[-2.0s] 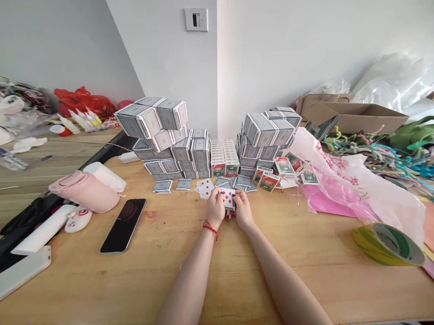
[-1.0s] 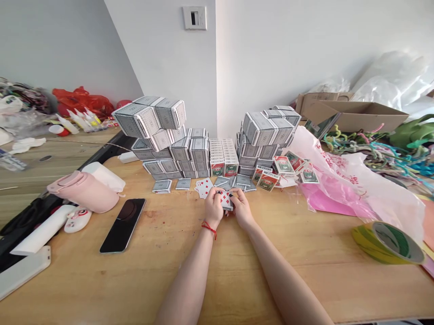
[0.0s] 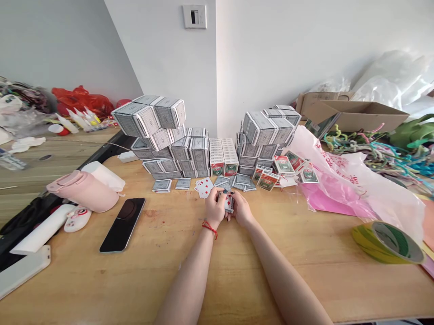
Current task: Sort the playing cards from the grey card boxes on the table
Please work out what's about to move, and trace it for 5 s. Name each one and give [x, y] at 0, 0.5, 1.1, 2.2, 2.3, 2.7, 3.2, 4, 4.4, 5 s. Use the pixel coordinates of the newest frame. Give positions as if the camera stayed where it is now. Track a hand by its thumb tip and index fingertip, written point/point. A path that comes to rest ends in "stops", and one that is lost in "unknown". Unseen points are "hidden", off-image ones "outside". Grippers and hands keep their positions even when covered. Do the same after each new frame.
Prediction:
left hand: [225, 194]/[225, 193] [223, 191]/[223, 188] [224, 189]/[227, 191] [227, 189]/[230, 190] [226, 190]/[230, 190] [226, 189]/[231, 190] [228, 191]/[232, 193] [227, 188]/[228, 193] [225, 188]/[226, 194] [221, 189]/[219, 200]
right hand: [230, 194]/[229, 198] [230, 194]/[231, 196] [228, 193]/[222, 196] [228, 195]/[228, 205] [229, 195]/[228, 205] [230, 194]/[231, 206] [229, 194]/[231, 206] [229, 195]/[223, 196] [230, 193]/[228, 200] [232, 192]/[232, 201]

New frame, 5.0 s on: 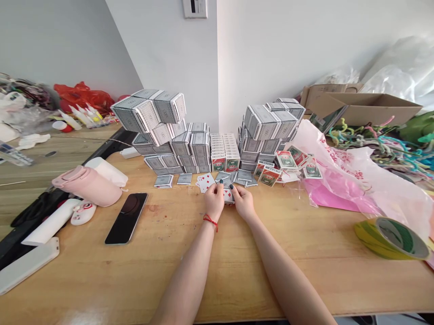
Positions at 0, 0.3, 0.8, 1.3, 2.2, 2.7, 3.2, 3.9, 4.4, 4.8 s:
left hand: [222, 184]/[220, 195] [225, 185]/[223, 196] [231, 189]/[229, 196] [231, 188]/[229, 200] [229, 188]/[229, 184] [225, 187]/[224, 178] [220, 189]/[225, 180] [224, 187]/[228, 184] [226, 188]/[230, 182] [225, 189]/[232, 183]
right hand: [233, 187]/[233, 197] [235, 187]/[236, 197] [238, 186]/[237, 195] [236, 186]/[236, 197] [238, 188]/[236, 180] [234, 190]/[235, 179] [235, 190]/[236, 180] [235, 189]/[233, 182] [236, 185]/[230, 187] [235, 185]/[231, 187]

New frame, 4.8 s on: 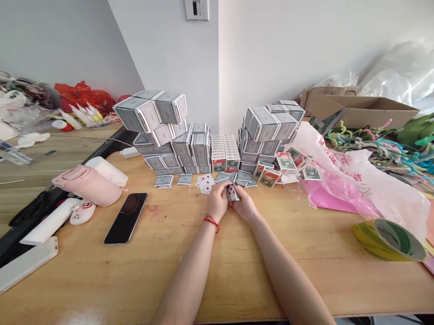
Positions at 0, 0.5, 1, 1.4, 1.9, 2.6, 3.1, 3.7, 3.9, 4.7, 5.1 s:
left hand: [225, 189]/[232, 184] [220, 186]/[222, 179] [219, 185]/[219, 181] [236, 195]/[234, 193] [237, 199]/[236, 198] [238, 200]/[240, 183] [239, 199]/[238, 182] stops
right hand: [235, 186]/[231, 188] [242, 183]/[236, 183] [248, 183]/[242, 181] [246, 183]/[242, 178] [242, 184]/[239, 181] [242, 184]/[242, 180] [241, 185]/[241, 181] [238, 186]/[241, 182] stops

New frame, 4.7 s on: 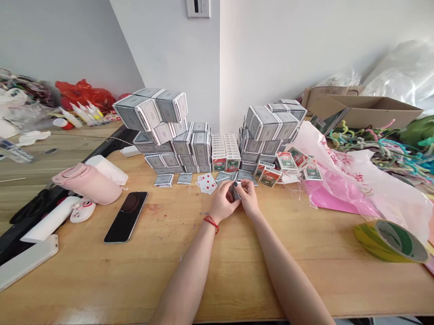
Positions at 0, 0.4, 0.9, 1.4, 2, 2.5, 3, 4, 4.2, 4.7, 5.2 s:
left hand: [240, 199]/[237, 183] [237, 200]/[236, 183] [238, 199]/[236, 183] [238, 200]/[236, 184] [239, 200]/[238, 183] [235, 192]/[235, 180] [232, 186]/[236, 182] [232, 191]/[232, 180] [233, 192]/[233, 181] [235, 195]/[235, 183] [234, 195]/[231, 177]
right hand: [237, 186]/[241, 183] [238, 187]/[238, 183] [238, 187]/[236, 184] [237, 188]/[236, 185] [238, 188]/[240, 182] [236, 190]/[241, 178] [231, 198]/[239, 179] [235, 192]/[235, 182] [237, 190]/[235, 182] [238, 190]/[234, 179] [237, 194]/[236, 176]

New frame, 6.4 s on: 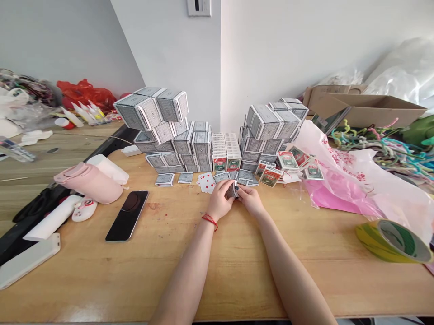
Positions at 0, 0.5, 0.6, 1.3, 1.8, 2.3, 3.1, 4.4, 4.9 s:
left hand: [230, 197]/[236, 181] [235, 198]/[236, 180] stops

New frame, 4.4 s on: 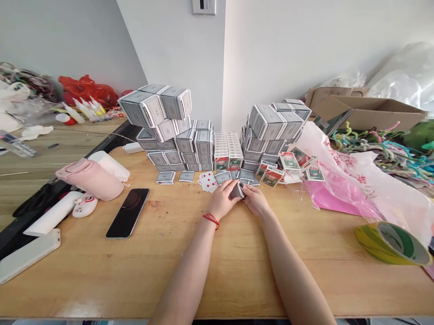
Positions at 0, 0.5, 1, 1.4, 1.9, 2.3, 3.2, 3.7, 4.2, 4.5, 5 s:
left hand: [239, 198]/[240, 181] [238, 198]/[239, 181] [238, 199]/[240, 182] [239, 200]/[241, 184] [237, 199]/[240, 183] [237, 200]/[240, 183] [233, 194]/[236, 180] [237, 198]/[239, 180] [230, 186]/[230, 187] [231, 185]/[231, 189] [231, 185]/[232, 191]
right hand: [242, 186]/[237, 185] [241, 187]/[235, 187] [239, 187]/[234, 191] [240, 188]/[238, 195] [239, 189]/[238, 197] [238, 189]/[238, 198] [235, 193]/[231, 191] [235, 190]/[233, 192] [232, 193]/[234, 190] [233, 191]/[234, 191] [235, 187]/[235, 200]

